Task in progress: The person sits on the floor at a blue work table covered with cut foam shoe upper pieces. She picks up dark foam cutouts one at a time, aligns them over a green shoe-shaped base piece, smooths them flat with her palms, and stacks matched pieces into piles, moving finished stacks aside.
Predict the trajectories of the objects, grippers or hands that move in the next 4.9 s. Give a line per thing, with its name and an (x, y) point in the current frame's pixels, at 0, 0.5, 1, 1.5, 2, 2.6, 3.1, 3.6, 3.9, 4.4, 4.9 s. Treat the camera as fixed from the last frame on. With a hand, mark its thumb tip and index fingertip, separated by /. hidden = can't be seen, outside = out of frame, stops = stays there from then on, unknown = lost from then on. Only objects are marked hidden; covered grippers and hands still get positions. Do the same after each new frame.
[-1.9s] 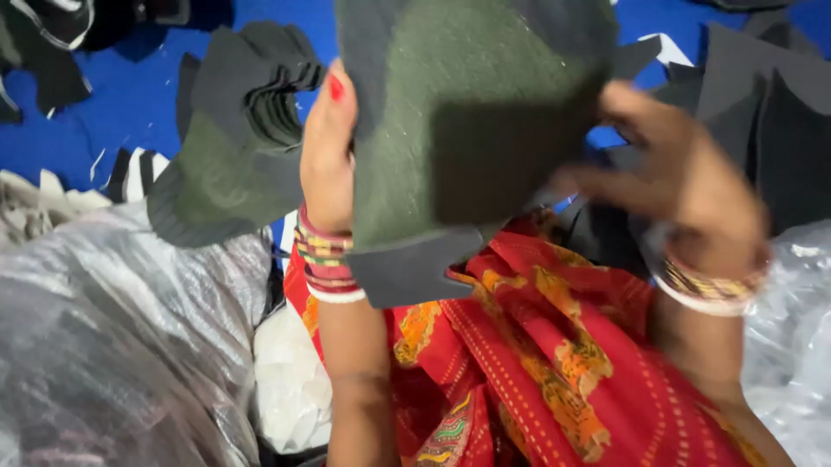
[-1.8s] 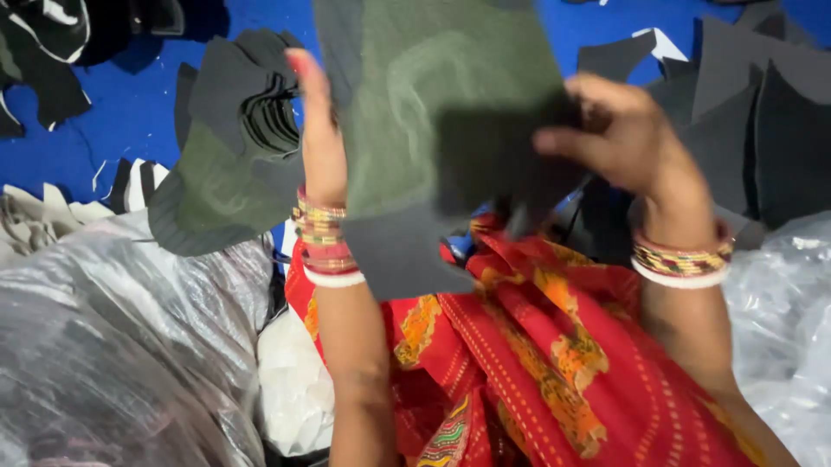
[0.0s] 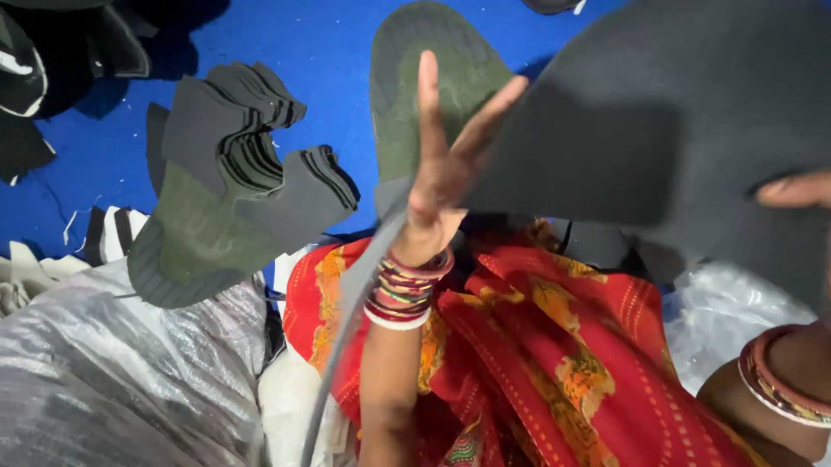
dark grey foam toe cutout: (353, 311) (292, 361) (290, 368) (419, 190) (467, 113) (460, 69) (459, 65) (465, 61) (454, 71) stops
dark grey foam toe cutout: hidden (685, 129) (680, 113) stops
left hand: (422, 199)/(411, 73) (405, 221)/(331, 169) (210, 336)/(213, 344) (227, 217)/(178, 184) (425, 125)/(387, 80) (420, 84)/(396, 49) (399, 118)/(386, 104) (396, 117)/(388, 117) (444, 121)/(420, 69) (468, 119)/(414, 67) (474, 128)/(421, 78)

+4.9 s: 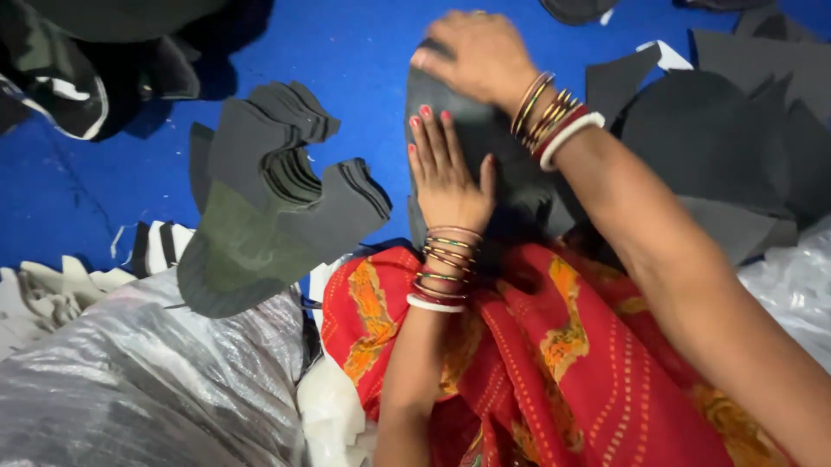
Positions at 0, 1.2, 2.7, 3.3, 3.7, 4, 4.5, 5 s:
dark grey foam toe cutout: (699, 136) (699, 136) (720, 121) (606, 82) (513, 112) (505, 92) (510, 81) (508, 80)
green and grey shoe upper: (249, 236) (246, 223) (520, 110) (513, 167) stops
left hand: (492, 156)/(439, 113) (225, 253)/(205, 245) (507, 186)/(433, 103) (518, 159)/(470, 97) (454, 147)/(437, 121) (450, 127)/(432, 100) (452, 120)/(427, 107) (441, 142)/(428, 124)
right hand: (418, 64)/(430, 36) (436, 100)/(431, 47) (656, 96)/(707, 58) (659, 81)/(679, 34) (537, 90)/(549, 45) (535, 69)/(550, 27) (531, 65)/(564, 34) (577, 84)/(583, 54)

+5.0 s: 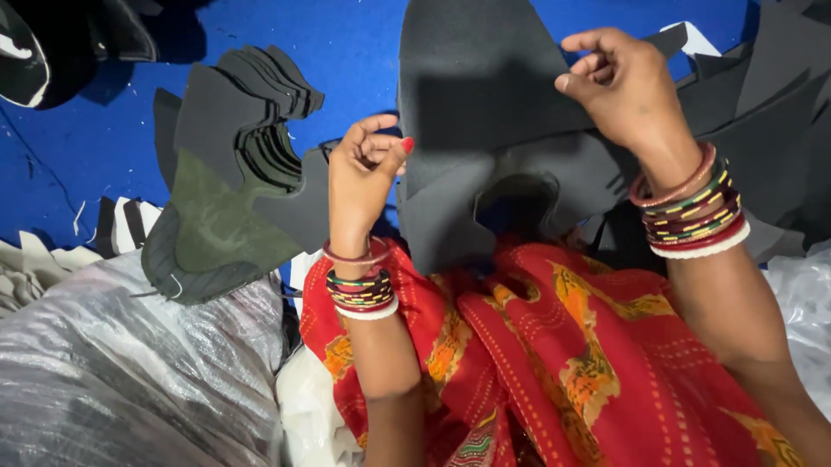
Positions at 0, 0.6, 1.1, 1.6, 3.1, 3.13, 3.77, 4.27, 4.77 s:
dark grey foam toe cutout: (483, 75) (452, 87) (452, 87) (452, 87) (452, 87) (452, 87) hidden hidden hidden
green and grey shoe upper: (218, 223) (218, 223) (218, 223) (218, 223) (237, 345) (269, 381) (492, 99) (493, 185) (493, 185)
dark grey foam toe cutout: hidden hidden hidden hidden hidden hidden (774, 152) (761, 132) hidden
left hand: (407, 144)/(393, 122) (464, 157)/(437, 105) (507, 176)/(469, 118) (516, 175)/(483, 116) (151, 380)/(111, 371) (173, 397)/(132, 391) (483, 200)/(392, 109) (453, 186)/(367, 113) (465, 169)/(442, 99)
right hand: (561, 81)/(570, 47) (466, 159)/(449, 109) (448, 163)/(438, 92) outside/(472, 2) (391, 214)/(333, 70) (391, 238)/(317, 95) (529, 83)/(550, 31) (731, 102)/(791, 63) unknown

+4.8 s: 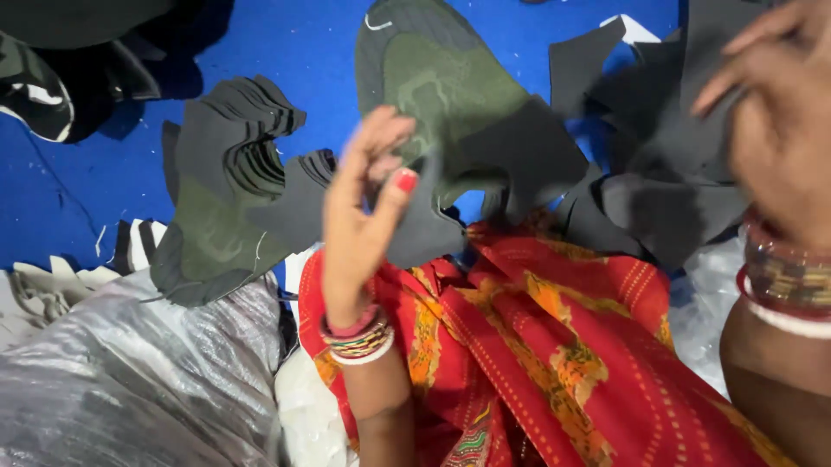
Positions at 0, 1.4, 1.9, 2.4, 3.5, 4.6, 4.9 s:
dark grey foam toe cutout: hidden (436, 98) (441, 94) (441, 77) stops
left hand: (403, 175)/(380, 113) (385, 139)/(374, 109) (386, 144)/(372, 132) (381, 132)/(353, 127) (473, 135)/(421, 78) (487, 148)/(433, 92) (479, 174)/(393, 134)

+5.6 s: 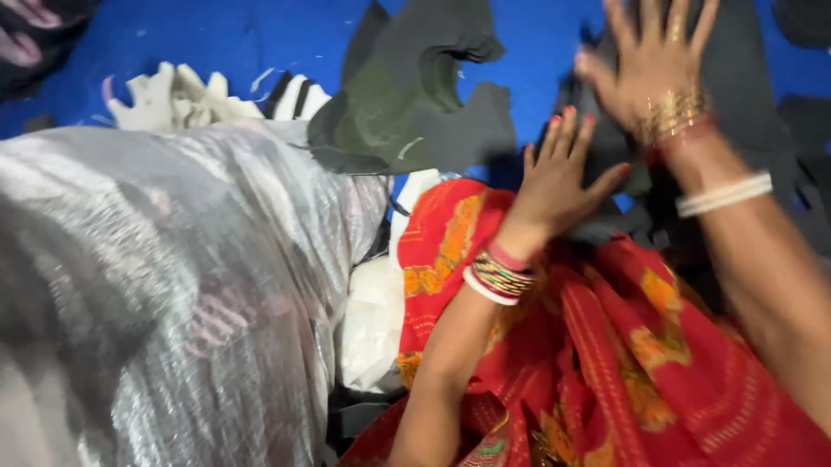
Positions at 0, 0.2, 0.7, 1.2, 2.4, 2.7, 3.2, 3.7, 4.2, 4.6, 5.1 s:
green and grey shoe upper: (383, 110) (383, 110) (387, 103) (401, 117) (551, 77) (716, 87) (745, 132) (756, 101) (724, 167) stops
dark grey foam toe cutout: hidden hidden hidden hidden hidden hidden hidden outside outside outside (742, 131)
left hand: (606, 167)/(577, 111) (413, 107)/(372, 77) (336, 115)/(330, 92) (428, 192)/(435, 179) (444, 251)/(321, 172) (560, 158)/(550, 118) (615, 168)/(595, 113) (613, 153)/(590, 99) (571, 145)/(566, 109) (732, 182)/(762, 108) (649, 143)/(643, 114)

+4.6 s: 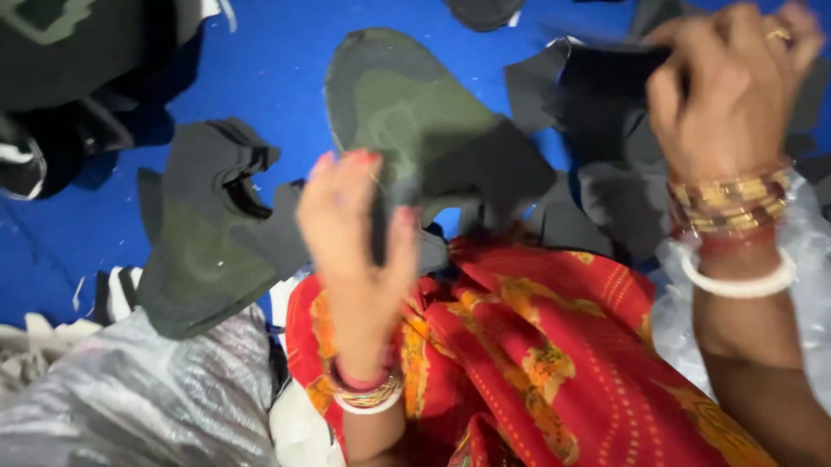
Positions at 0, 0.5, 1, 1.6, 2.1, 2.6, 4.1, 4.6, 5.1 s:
dark grey foam toe cutout: (623, 71) (410, 150) (399, 113) (403, 116) (403, 110) (395, 95) stops
green and grey shoe upper: (205, 253) (205, 253) (205, 253) (205, 253) (205, 253) (205, 253) (205, 253) (205, 253) (203, 235)
left hand: (407, 214)/(367, 162) (364, 191)/(347, 170) (360, 158)/(331, 131) (348, 175)/(345, 169) (350, 168)/(349, 166) (413, 165)/(380, 117) (424, 166)/(377, 121) (324, 194)/(254, 188) (168, 270)/(125, 289)
right hand: (670, 92)/(658, 76) (467, 145)/(482, 97) (442, 107)/(444, 63) (463, 100)/(472, 73) (466, 93)/(481, 80) (394, 215)/(394, 149) (360, 104)/(355, 47) (360, 119)/(342, 55) (354, 114)/(337, 50)

